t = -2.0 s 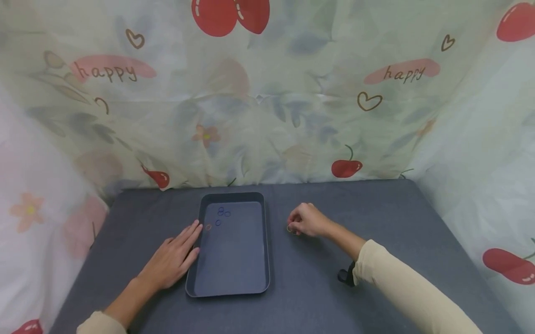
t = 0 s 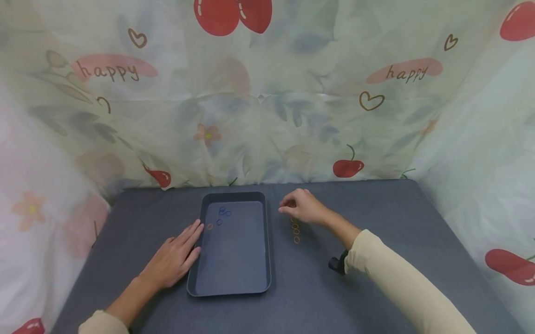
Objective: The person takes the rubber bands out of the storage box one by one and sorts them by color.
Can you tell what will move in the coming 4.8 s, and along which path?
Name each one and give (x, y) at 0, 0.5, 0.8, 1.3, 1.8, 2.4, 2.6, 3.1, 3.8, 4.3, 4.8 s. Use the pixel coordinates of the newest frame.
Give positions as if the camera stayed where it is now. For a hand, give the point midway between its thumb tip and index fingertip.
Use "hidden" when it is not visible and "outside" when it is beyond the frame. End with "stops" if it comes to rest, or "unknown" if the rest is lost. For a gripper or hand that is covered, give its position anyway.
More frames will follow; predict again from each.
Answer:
orange rubber band: (210, 226) (210, 226) (210, 226) (210, 226) (210, 226) (211, 226) (211, 226) (210, 226) (218, 219) (232, 214) (262, 213)
right hand: (279, 209) (256, 205) (241, 206) (220, 213) (212, 218) (211, 220) (210, 220) (210, 222) (219, 213) (234, 210) (262, 209)

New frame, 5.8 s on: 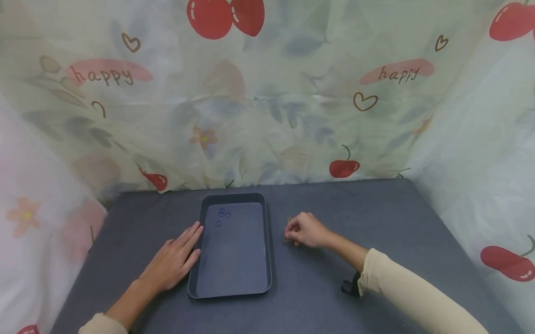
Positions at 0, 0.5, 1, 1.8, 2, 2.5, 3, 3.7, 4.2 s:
orange rubber band: (287, 240) (293, 248) stops
right hand: (285, 234) (292, 243) (293, 245) (274, 216) (264, 212) (239, 208) (227, 210) (221, 214) (220, 216)

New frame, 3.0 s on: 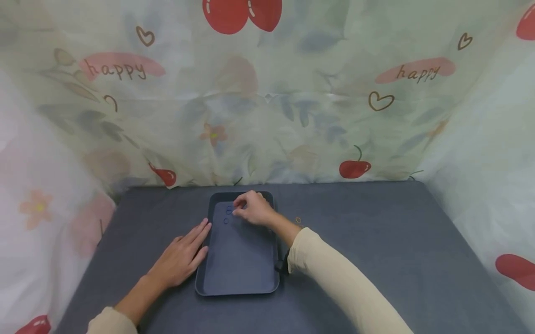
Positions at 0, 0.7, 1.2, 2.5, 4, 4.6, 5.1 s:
blue rubber band: (226, 221) (226, 221) (227, 220) (241, 207) (306, 216) stops
right hand: (235, 208) (229, 212) (228, 214) (242, 202) (303, 210) (305, 214) (301, 209)

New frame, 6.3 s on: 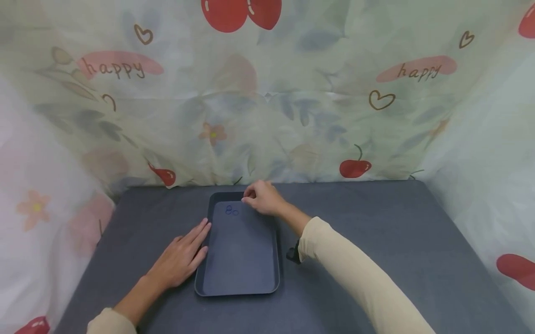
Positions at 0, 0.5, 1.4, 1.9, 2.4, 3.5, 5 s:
blue rubber band: (235, 212) (235, 211) (236, 211) (236, 213) (237, 211) (272, 198) (309, 226)
right hand: (244, 199) (232, 203) (237, 207) (237, 208) (238, 206) (271, 194) (307, 221)

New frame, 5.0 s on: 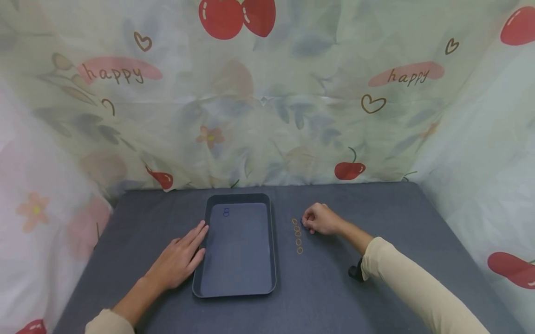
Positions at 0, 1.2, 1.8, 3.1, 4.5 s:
right hand: (303, 222) (274, 200) (242, 201) (227, 208) (228, 210)

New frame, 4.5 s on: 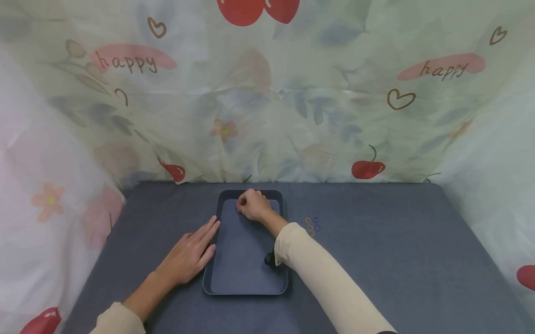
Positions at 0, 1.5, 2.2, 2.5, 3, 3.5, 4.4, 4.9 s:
blue rubber band: (239, 211) (302, 209) (318, 228) (320, 233) (321, 235) (320, 236) (320, 236) hidden
right hand: (240, 207) (299, 206) (316, 223) (317, 226) (317, 229) (316, 227) (287, 199) (261, 195)

